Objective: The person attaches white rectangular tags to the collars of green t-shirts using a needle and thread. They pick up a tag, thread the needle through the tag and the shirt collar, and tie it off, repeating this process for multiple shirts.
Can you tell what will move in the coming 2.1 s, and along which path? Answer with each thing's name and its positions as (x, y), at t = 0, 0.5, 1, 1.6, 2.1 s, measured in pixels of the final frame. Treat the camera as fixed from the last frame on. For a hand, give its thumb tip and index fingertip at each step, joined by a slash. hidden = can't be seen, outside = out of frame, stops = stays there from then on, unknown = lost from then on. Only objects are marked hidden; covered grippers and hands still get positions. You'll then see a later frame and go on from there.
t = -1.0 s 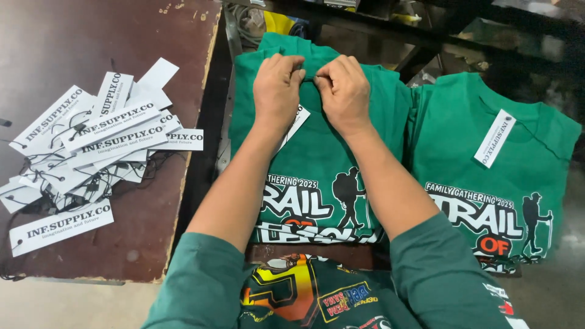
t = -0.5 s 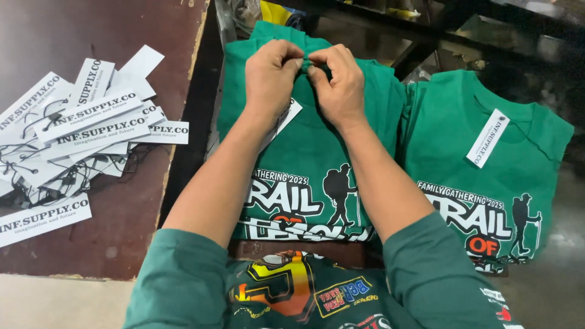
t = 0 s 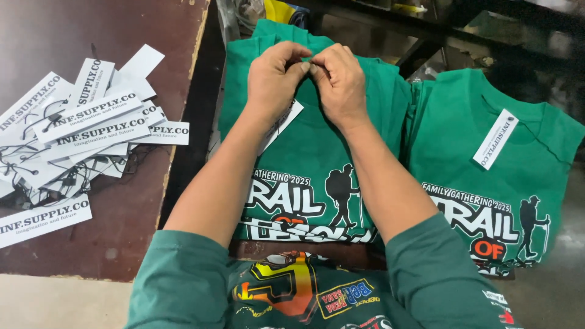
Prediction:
left hand: (304, 66)/(308, 56) (299, 57)/(298, 62) (298, 59)/(297, 63) (300, 63)/(296, 69) (299, 60)/(295, 69)
right hand: (309, 61)/(315, 70) (331, 64)/(325, 58) (314, 65)/(314, 74) (312, 72)/(318, 73) (316, 75)/(316, 71)

